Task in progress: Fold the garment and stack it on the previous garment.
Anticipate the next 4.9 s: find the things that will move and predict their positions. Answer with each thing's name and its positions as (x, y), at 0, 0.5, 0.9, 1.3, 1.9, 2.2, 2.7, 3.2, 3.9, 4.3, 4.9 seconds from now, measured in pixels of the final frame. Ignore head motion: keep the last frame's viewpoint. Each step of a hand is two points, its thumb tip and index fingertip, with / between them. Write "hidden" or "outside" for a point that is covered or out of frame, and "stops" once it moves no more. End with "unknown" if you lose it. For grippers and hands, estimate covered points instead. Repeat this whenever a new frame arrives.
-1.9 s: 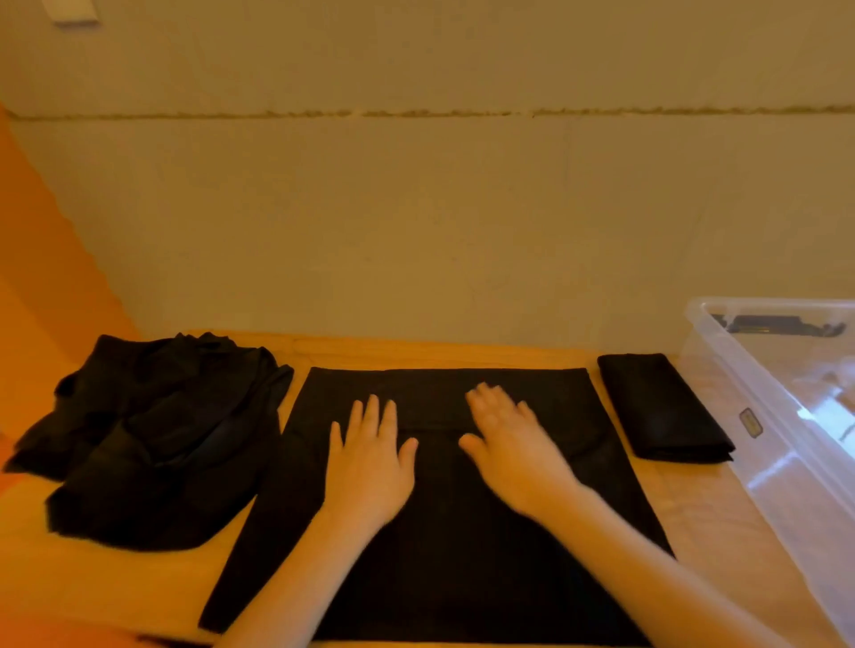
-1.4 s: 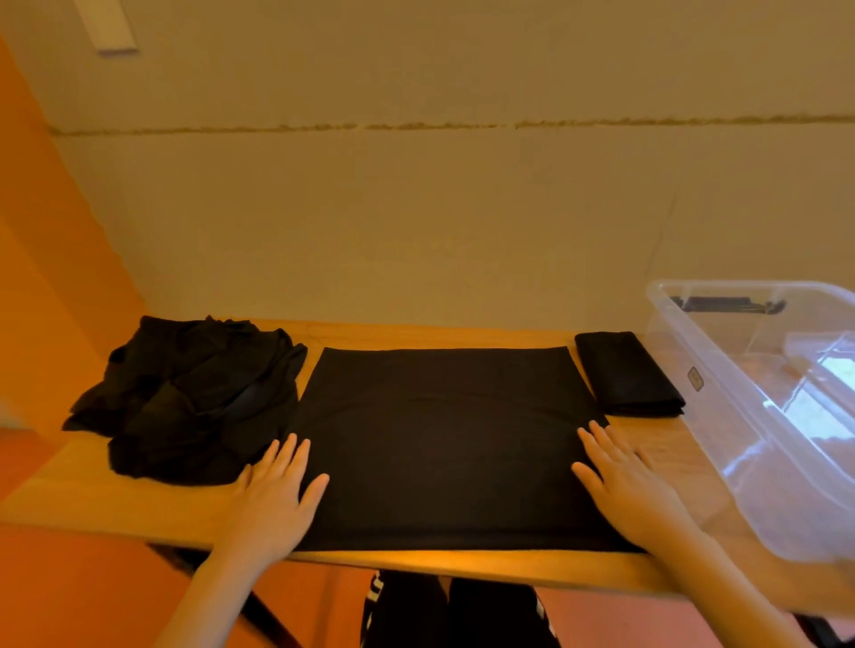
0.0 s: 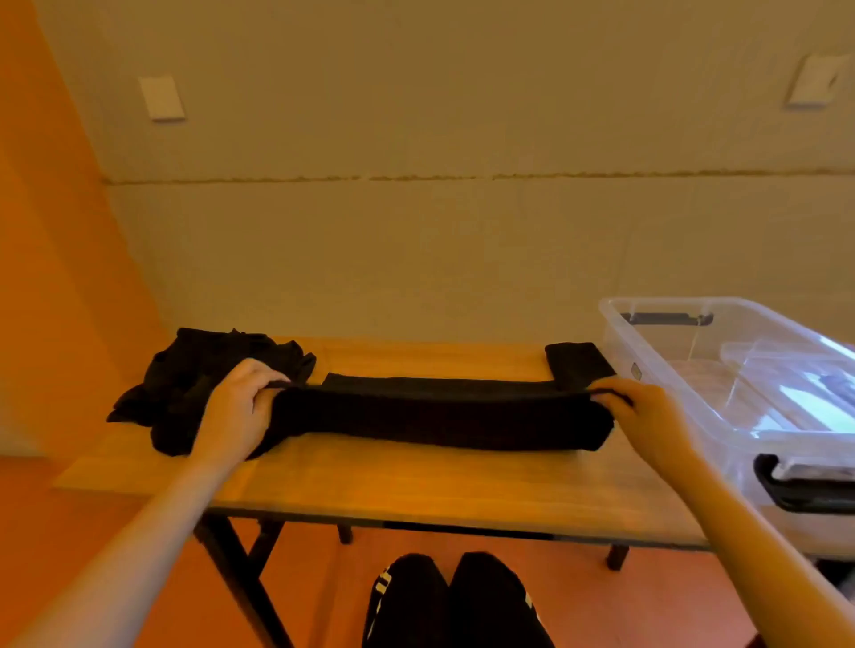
black garment: (441, 412) (438, 327) (443, 283) (445, 317) (434, 432) (432, 428) (434, 426) (437, 422) (438, 407) (432, 392) (436, 408)
left hand: (270, 383)/(288, 381) (273, 202)/(275, 218) (249, 166)/(261, 173) (227, 132)/(249, 149) (336, 337)/(335, 342) (325, 344)/(323, 354) (334, 353)/(321, 357) (336, 334)/(331, 341) (375, 351)/(374, 343) (404, 434)/(401, 406) (398, 487)/(392, 438)
right hand: (599, 396)/(582, 390) (611, 196)/(605, 201) (644, 168)/(636, 171) (640, 145)/(635, 140) (520, 333)/(520, 337) (521, 335)/(530, 345) (521, 346)/(532, 352) (522, 336)/(530, 341) (485, 342)/(488, 332) (463, 440)/(460, 409) (510, 489)/(490, 445)

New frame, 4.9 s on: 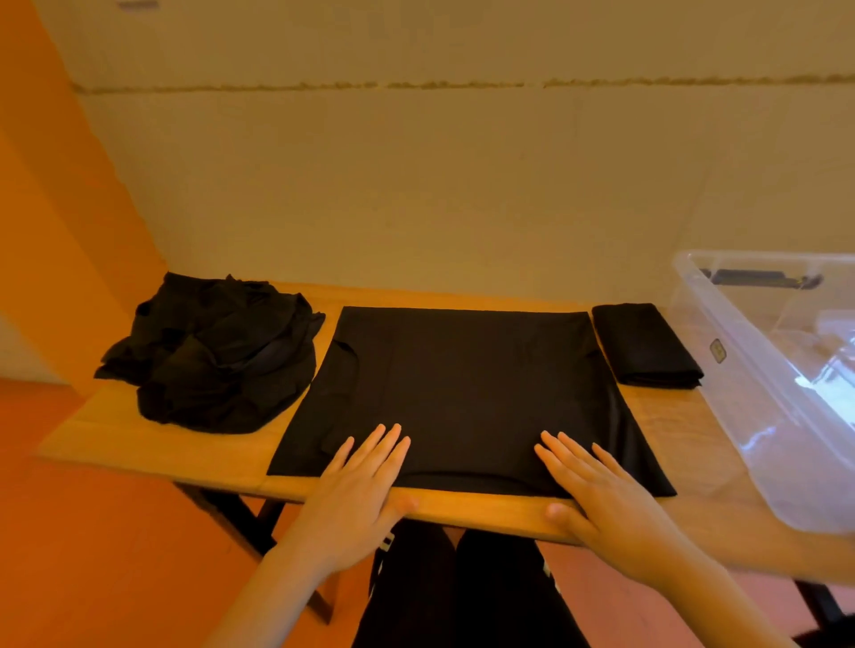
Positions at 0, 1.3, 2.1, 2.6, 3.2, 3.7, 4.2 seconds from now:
black garment: (468, 394) (478, 458) (468, 419) (468, 419) (465, 407) (464, 405) (480, 423)
left hand: (419, 495)/(412, 422) (319, 487)/(333, 500) (315, 369)/(311, 368) (318, 364)/(318, 373) (309, 356)/(304, 359) (458, 406)/(447, 366) (472, 438)/(467, 390)
right hand: (563, 517)/(530, 439) (649, 470)/(673, 510) (591, 353)/(586, 351) (590, 357)/(581, 346) (585, 330)/(579, 327) (502, 389)/(499, 353) (511, 414)/(524, 369)

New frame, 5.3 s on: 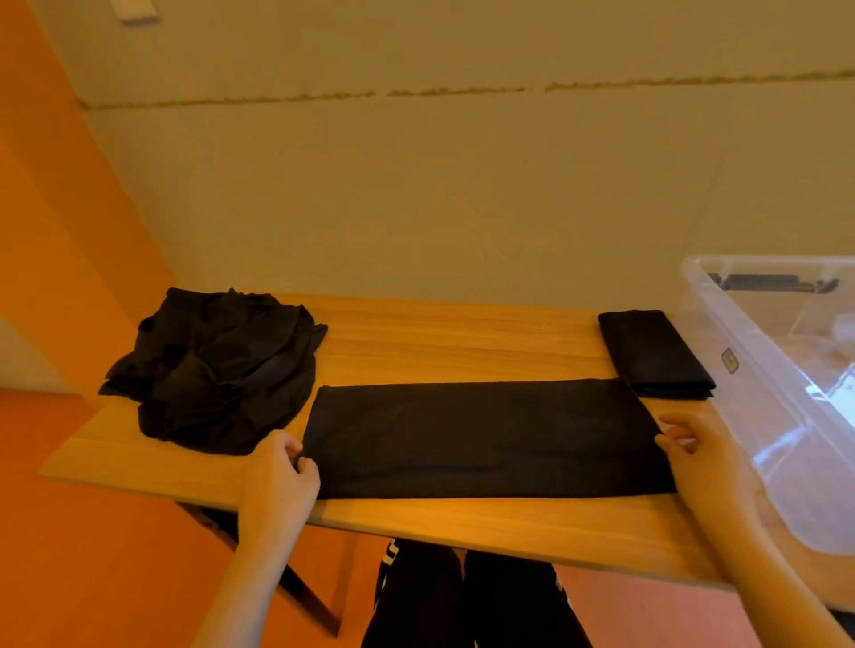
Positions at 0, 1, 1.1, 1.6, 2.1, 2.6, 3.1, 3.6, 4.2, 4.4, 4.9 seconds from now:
black garment: (484, 438) (483, 454) (482, 446) (499, 419) (485, 405) (471, 410) (476, 404) (483, 412) (472, 407) (473, 403) (531, 423)
left hand: (305, 454)/(301, 447) (382, 413)/(359, 376) (386, 408)/(362, 372) (395, 373)/(363, 351) (416, 356)/(378, 328) (434, 345)/(402, 319) (622, 511)/(591, 462) (606, 456)/(595, 454) (506, 444)/(477, 401) (506, 449)/(479, 401) (532, 403)/(511, 373)
right hand: (665, 433)/(662, 421) (590, 435)/(612, 395) (589, 431)/(614, 395) (623, 431)/(632, 395) (609, 441)/(605, 398) (637, 494)/(598, 440) (642, 522)/(593, 458) (639, 532)/(596, 460) (530, 451)/(520, 403) (546, 475)/(531, 412) (561, 401)/(561, 360)

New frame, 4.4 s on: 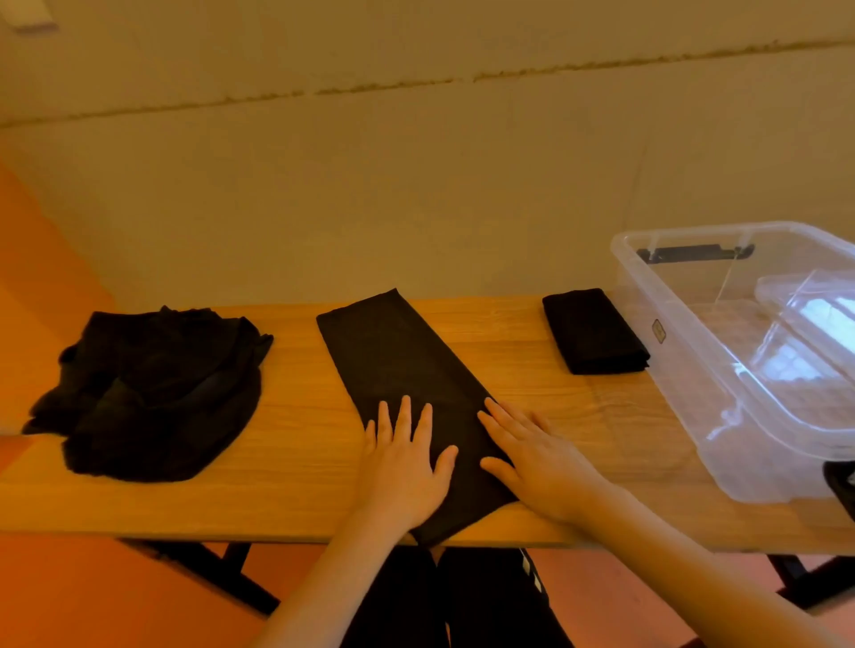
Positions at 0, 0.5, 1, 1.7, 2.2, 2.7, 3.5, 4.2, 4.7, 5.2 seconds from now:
black garment: (417, 398) (475, 411) (460, 402) (458, 420) (476, 424) (480, 441) (475, 416) (472, 414) (473, 409) (474, 399)
left hand: (453, 440)/(426, 395) (473, 391)/(454, 365) (446, 390)/(440, 352) (432, 553)/(453, 533) (417, 442)/(423, 438) (397, 369)/(418, 372) (420, 346)/(419, 341) (414, 337)/(417, 329) (418, 336)/(421, 327) (413, 328)/(414, 323)
right hand: (485, 461)/(475, 401) (500, 386)/(499, 346) (448, 374)/(440, 338) (526, 538)/(516, 536) (544, 457)/(540, 453) (552, 404)/(524, 382) (507, 339)/(507, 325) (494, 349)/(493, 338) (496, 340)/(492, 318) (498, 326)/(498, 316)

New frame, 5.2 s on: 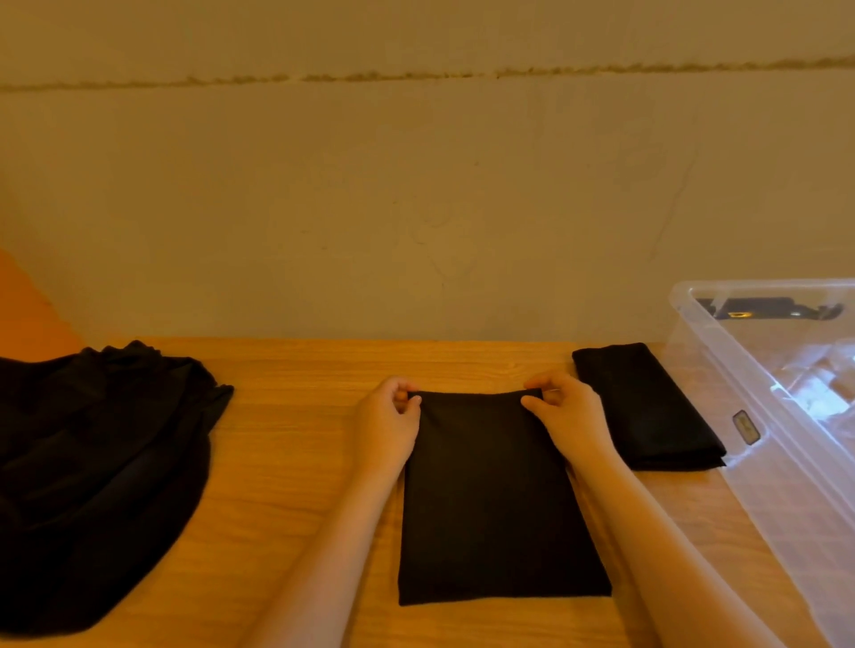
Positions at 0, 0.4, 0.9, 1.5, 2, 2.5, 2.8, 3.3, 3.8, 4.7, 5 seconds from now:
black garment: (492, 492) (489, 488) (482, 484) (489, 510) (503, 562) (491, 527) (487, 530) (484, 536) (484, 536) (487, 535) (491, 547)
left hand: (415, 390)/(416, 383) (411, 386)/(411, 380) (465, 452)/(435, 402) (482, 625)/(454, 512) (443, 592)/(459, 588) (414, 472)/(409, 473) (412, 476)/(402, 467) (460, 516)/(433, 452) (448, 506)/(395, 450) (436, 480)/(430, 477) (416, 555)/(364, 524)
right hand: (523, 393)/(523, 378) (533, 383)/(530, 372) (478, 435)/(488, 390) outside/(521, 525) (585, 569)/(575, 568) (547, 483)/(546, 447) (554, 479)/(554, 459) (520, 573)/(503, 455) (532, 577)/(538, 456) (556, 590)/(543, 459) (556, 588)/(537, 462)

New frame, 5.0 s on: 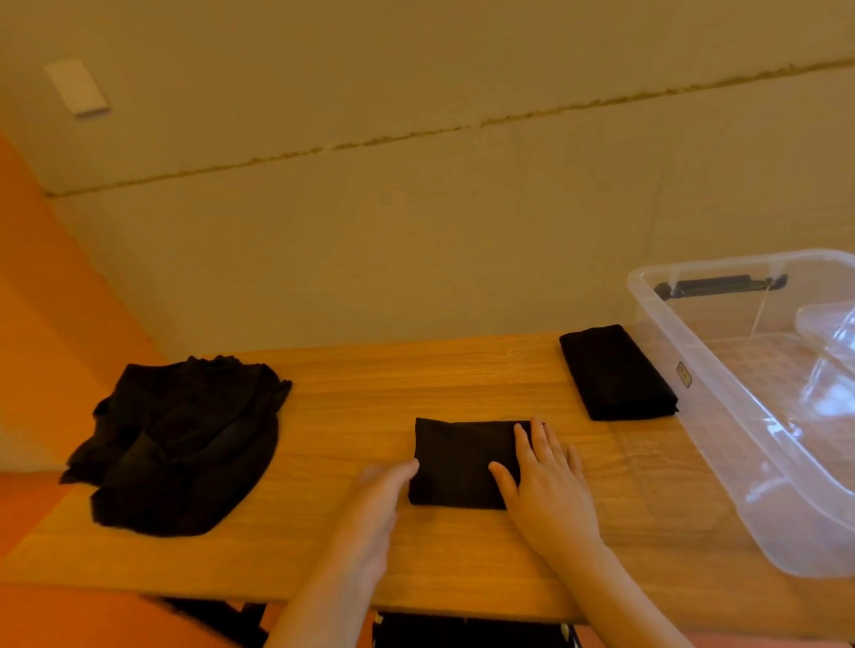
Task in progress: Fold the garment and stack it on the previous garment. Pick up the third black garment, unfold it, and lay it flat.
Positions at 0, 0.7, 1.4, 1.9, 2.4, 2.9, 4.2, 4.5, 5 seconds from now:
black garment: (474, 462) (490, 440) (536, 359) (610, 366) (610, 363) (589, 362) stops
black garment: (190, 434) (190, 434) (190, 434) (190, 434) (190, 434) (190, 434) (187, 433) (196, 416) (255, 336)
left hand: (418, 464)/(386, 457) (466, 416)/(439, 408) (523, 298)/(515, 279) (592, 318)/(581, 318) (581, 322)/(563, 294) (567, 376)/(554, 343) (139, 396)/(148, 399) (125, 327)/(136, 341) (179, 178)/(207, 198)
right hand: (507, 469)/(517, 412) (506, 457)/(533, 415) (570, 387)/(558, 378) (648, 376)/(664, 375) (596, 364)/(622, 339) (599, 382)/(634, 352) (169, 414)/(164, 401) (162, 331)/(167, 341) (278, 222)/(285, 233)

